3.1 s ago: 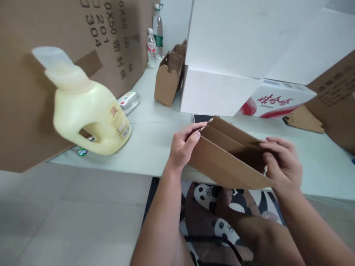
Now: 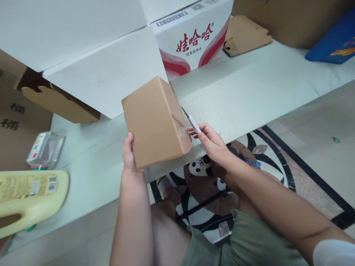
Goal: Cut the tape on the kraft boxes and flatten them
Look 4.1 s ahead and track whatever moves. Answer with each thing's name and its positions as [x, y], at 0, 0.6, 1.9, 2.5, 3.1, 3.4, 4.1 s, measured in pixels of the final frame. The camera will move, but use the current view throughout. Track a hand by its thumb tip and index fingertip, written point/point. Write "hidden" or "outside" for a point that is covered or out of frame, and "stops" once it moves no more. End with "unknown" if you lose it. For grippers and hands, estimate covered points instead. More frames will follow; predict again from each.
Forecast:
kraft cardboard box: [155, 122] [161, 121] [162, 119] stops
white utility knife: [192, 122] [197, 124] [201, 129] [199, 131] [204, 131] [204, 131] [215, 116]
left hand: [130, 132]/[141, 128] [164, 156]/[154, 125] [169, 154]/[158, 124] [169, 154]/[159, 125] [173, 150]/[164, 124] [172, 150]/[163, 124] [169, 150]/[161, 127]
right hand: [198, 130]/[192, 131] [205, 127]/[195, 126] [211, 132]/[198, 129] [208, 133]/[196, 130] [213, 134]/[202, 134] [215, 134]/[204, 134] [218, 126]/[214, 115]

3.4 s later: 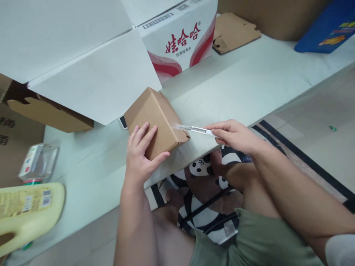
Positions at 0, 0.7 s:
white utility knife: [200, 131] [209, 114]
right hand: [210, 132]/[200, 133] [214, 124]/[209, 113]

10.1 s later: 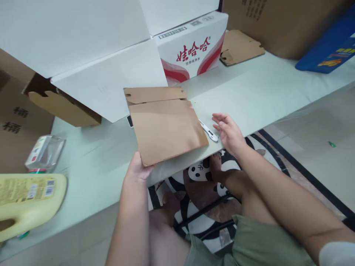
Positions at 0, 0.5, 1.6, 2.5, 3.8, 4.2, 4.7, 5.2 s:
kraft cardboard box: [165, 126] [184, 129] [302, 53] [249, 49] stops
kraft cardboard box: [62, 106] [62, 106] [62, 106] [62, 106] [58, 131] [133, 162] [159, 141] [171, 141]
left hand: [149, 143]/[153, 141] [139, 137]/[154, 137] [131, 139]/[144, 141] [120, 144]/[134, 146] [16, 211]/[9, 213] [65, 175]/[65, 163] [108, 143]/[114, 143] [124, 140]/[130, 137]
right hand: [216, 122]/[215, 117] [211, 127]/[213, 118] [292, 108]/[305, 107] [233, 124]/[232, 116] [73, 124]/[65, 123] [176, 145]/[167, 140] [187, 159]/[176, 145] [201, 135]/[203, 122]

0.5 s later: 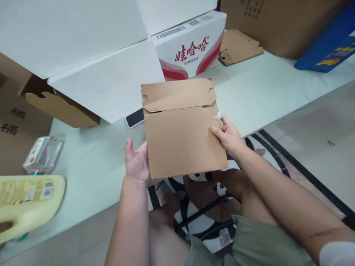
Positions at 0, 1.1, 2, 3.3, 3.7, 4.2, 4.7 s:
kraft cardboard box: [183, 129] [300, 52] [248, 48] stops
kraft cardboard box: [61, 106] [61, 106] [61, 106] [56, 132] [133, 163] [157, 142] [169, 142]
left hand: [137, 138]/[152, 137] [129, 139]/[143, 142] [118, 145]/[132, 147] [12, 214]/[5, 216] [61, 177]/[62, 165] [105, 144]/[112, 144] [122, 141]/[128, 138]
right hand: [209, 127]/[212, 118] [291, 108]/[303, 107] [232, 124]/[231, 116] [70, 125]/[62, 124] [174, 146]/[165, 141] [185, 159]/[174, 146] [199, 135]/[201, 123]

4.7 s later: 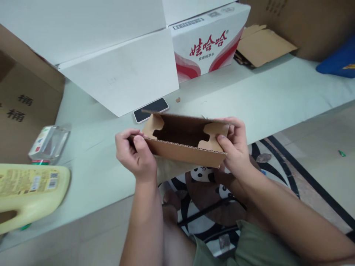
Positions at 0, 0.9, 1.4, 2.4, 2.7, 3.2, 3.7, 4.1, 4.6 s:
left hand: [136, 135]/[141, 133] [151, 135]/[159, 130] [151, 136]/[158, 128] [150, 136]/[158, 129] stops
right hand: [217, 136]/[220, 122] [220, 138]/[215, 136] [223, 137]/[214, 134] [222, 138]/[215, 136] stops

